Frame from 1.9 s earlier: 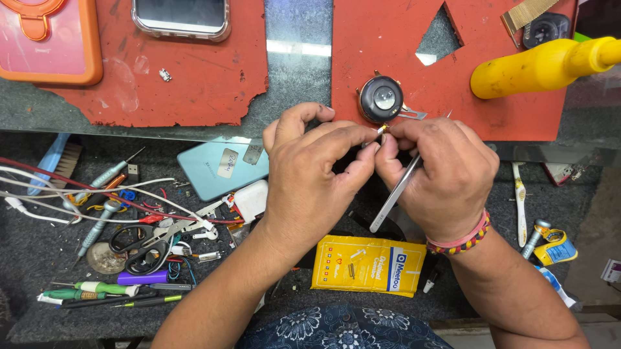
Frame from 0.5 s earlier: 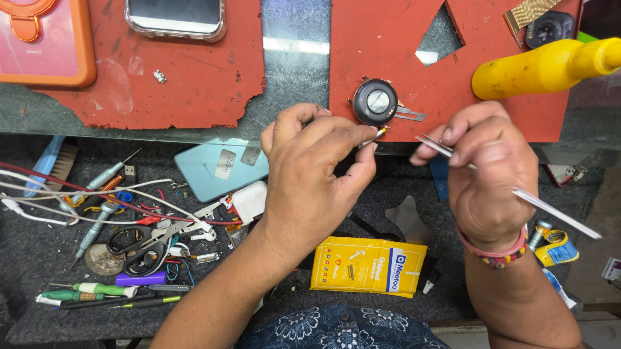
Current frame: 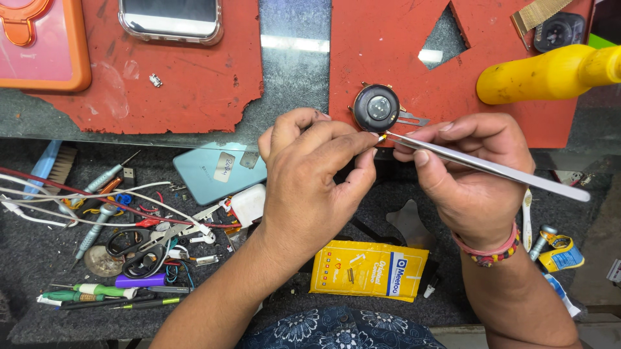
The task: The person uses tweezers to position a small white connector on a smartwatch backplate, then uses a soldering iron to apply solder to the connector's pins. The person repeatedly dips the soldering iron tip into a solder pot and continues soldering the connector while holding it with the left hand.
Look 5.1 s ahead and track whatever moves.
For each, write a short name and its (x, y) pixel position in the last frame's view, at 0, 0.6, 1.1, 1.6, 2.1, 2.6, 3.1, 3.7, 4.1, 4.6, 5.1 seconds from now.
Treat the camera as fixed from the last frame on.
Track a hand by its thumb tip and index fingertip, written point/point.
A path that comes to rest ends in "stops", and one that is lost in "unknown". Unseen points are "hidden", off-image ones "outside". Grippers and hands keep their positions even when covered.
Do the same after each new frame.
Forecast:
metal tweezers: (485, 166) (489, 165) (477, 179) (479, 177) (477, 181) (473, 182) (474, 179) (476, 181) (478, 176) (477, 178) (484, 177)
right hand: (422, 151)/(450, 139) (416, 148)/(446, 140) (407, 155)/(435, 151) (410, 156)/(438, 150) (409, 155)/(439, 151) (403, 154)/(431, 151) (402, 153)/(430, 149) (407, 155)/(433, 151) (407, 156)/(433, 150) (406, 155)/(433, 150) (415, 152)/(445, 148)

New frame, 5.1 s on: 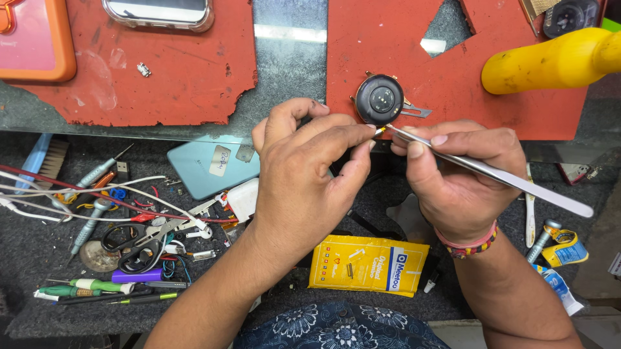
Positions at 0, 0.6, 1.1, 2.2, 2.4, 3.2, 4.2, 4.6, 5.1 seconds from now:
metal tweezers: (489, 170) (437, 151) (418, 139) (430, 134) (446, 132) (472, 198) (431, 187) (446, 184) (449, 194)
round black smartwatch: (379, 99) (379, 99) (379, 99) (379, 99) (379, 99) (379, 99) (369, 105) (366, 115) (386, 96)
small silver-white battery connector: (375, 131) (378, 132) (379, 130) (376, 127) (371, 130) (377, 135) (407, 121) (407, 119) (392, 129)
small piece of yellow tape: (381, 130) (389, 127) (386, 126) (383, 122) (378, 126) (384, 128) (394, 114) (393, 120) (384, 123)
left hand: (368, 153)/(371, 131) (370, 147)/(370, 128) (365, 146)/(371, 128) (362, 147)/(365, 127) (358, 145)/(363, 127) (370, 161)/(366, 140) (371, 141)/(393, 101) (374, 142)/(387, 102) (363, 126)/(369, 90)
right hand: (416, 143)/(449, 139) (400, 148)/(408, 133) (392, 132)/(396, 115) (397, 129)/(402, 119) (411, 132)/(414, 128) (416, 165)/(436, 167) (408, 130)/(414, 118) (418, 119)/(434, 100) (407, 138)/(412, 126)

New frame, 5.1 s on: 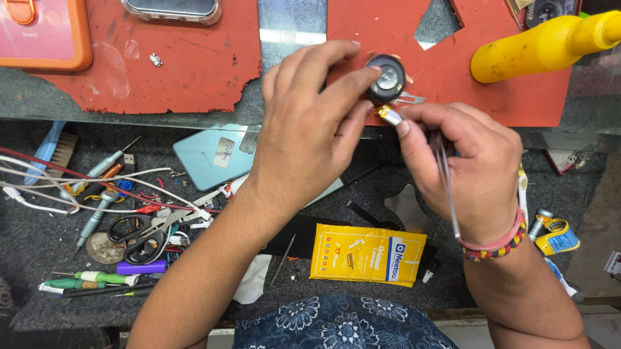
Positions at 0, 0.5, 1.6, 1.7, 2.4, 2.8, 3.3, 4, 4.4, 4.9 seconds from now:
metal tweezers: (445, 174) (511, 180) (452, 163) (444, 164) (430, 166) (428, 163) (455, 161) (401, 148) (412, 142) (452, 134)
round black smartwatch: (384, 79) (391, 82) (391, 82) (391, 82) (391, 82) (391, 82) (391, 82) (393, 85) (393, 93) (393, 106)
small silver-white battery connector: (391, 116) (388, 118) (372, 115) (369, 115) (365, 117) (365, 110) (365, 107) (368, 109) (370, 110) (360, 113)
small piece of yellow tape: (383, 111) (381, 109) (371, 102) (368, 102) (369, 103) (370, 99) (371, 100) (372, 98) (378, 100) (407, 90)
left hand: (364, 113)/(369, 78) (407, 155)/(365, 119) (384, 134)/(358, 96) (378, 133)/(359, 95) (373, 134)/(360, 94) (365, 132)/(359, 93) (361, 127)/(357, 95) (366, 130)/(365, 96) (362, 131)/(365, 100) (356, 131)/(357, 95)
right hand: (405, 123)/(409, 113) (469, 134)/(459, 141) (401, 141)/(421, 139) (395, 144)/(414, 139) (382, 139)/(400, 138) (384, 133)/(400, 137) (405, 110)/(422, 119) (380, 107)/(384, 95) (391, 103)/(397, 99) (423, 87)/(427, 85)

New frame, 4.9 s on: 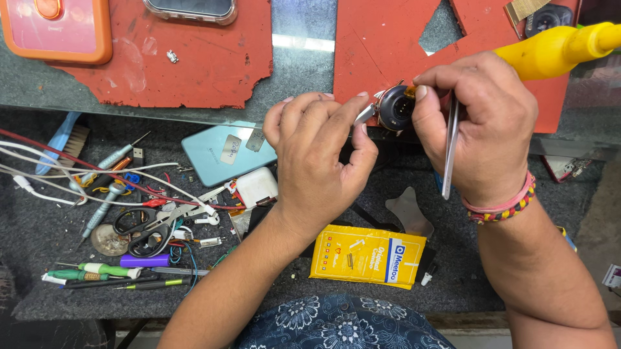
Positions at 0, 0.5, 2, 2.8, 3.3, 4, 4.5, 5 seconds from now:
metal tweezers: (452, 136) (453, 158) (387, 211) (387, 218) stops
round black smartwatch: (397, 108) (407, 115) (407, 115) (407, 115) (407, 115) (407, 115) (402, 111) (385, 112)
small silver-white battery connector: (366, 113) (363, 119) (376, 127) (376, 127) (376, 127) (365, 129) (366, 110) (360, 88)
black soldering iron: hidden hidden hidden outside (392, 276) (504, 194) (448, 116) (433, 119)
small piece of yellow tape: (410, 92) (410, 122) (354, 210) stops
left hand: (360, 131)/(363, 96) (364, 137)/(360, 103) (45, 201)/(37, 188) (118, 282)/(113, 263) outside (369, 147)/(356, 119) (366, 130)/(356, 112) (350, 107)/(354, 80)
right hand: (425, 90)/(429, 89) (423, 119)/(432, 117) (402, 222)/(403, 205) (378, 253)/(368, 245) (377, 283)/(391, 277) (510, 191)/(505, 185) (399, 139)/(426, 114) (368, 153)/(414, 120)

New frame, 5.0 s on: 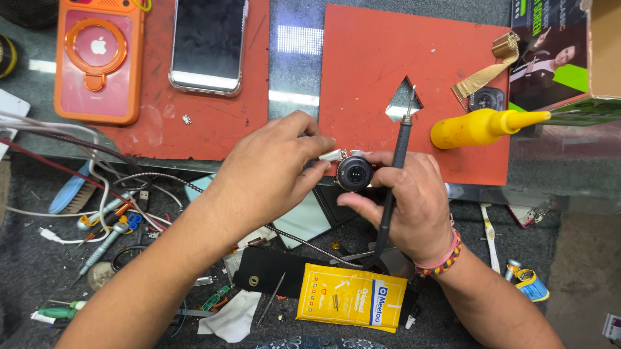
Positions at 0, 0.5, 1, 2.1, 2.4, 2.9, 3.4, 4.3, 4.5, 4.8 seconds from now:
round black smartwatch: (354, 174) (334, 184) stops
black soldering iron: (395, 179) (444, 182) (435, 200) (423, 232) (414, 238) (415, 233) stops
left hand: (325, 170)/(328, 147) (325, 163)/(333, 142) (330, 164)/(334, 141) (345, 216)/(340, 149) (344, 214)/(338, 152) (343, 213)/(337, 151) (343, 214)/(337, 152) (346, 220)/(336, 150) (338, 205)/(334, 156) (327, 163)/(347, 144)
right hand: (343, 206)/(378, 180) (484, 200)/(424, 183) (412, 203)/(419, 181) (402, 225)/(411, 215) (390, 231)/(399, 225) (392, 227)/(399, 218) (392, 227)/(401, 218) (395, 226)/(405, 216) stops

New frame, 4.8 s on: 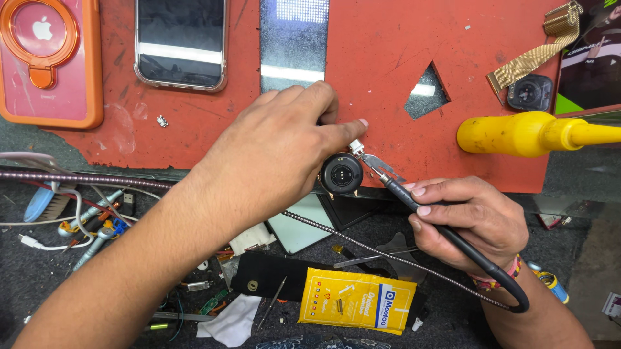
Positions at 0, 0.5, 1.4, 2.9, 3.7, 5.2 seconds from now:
left hand: (335, 150)/(359, 127) (344, 148)/(351, 131) (346, 152)/(348, 132) stops

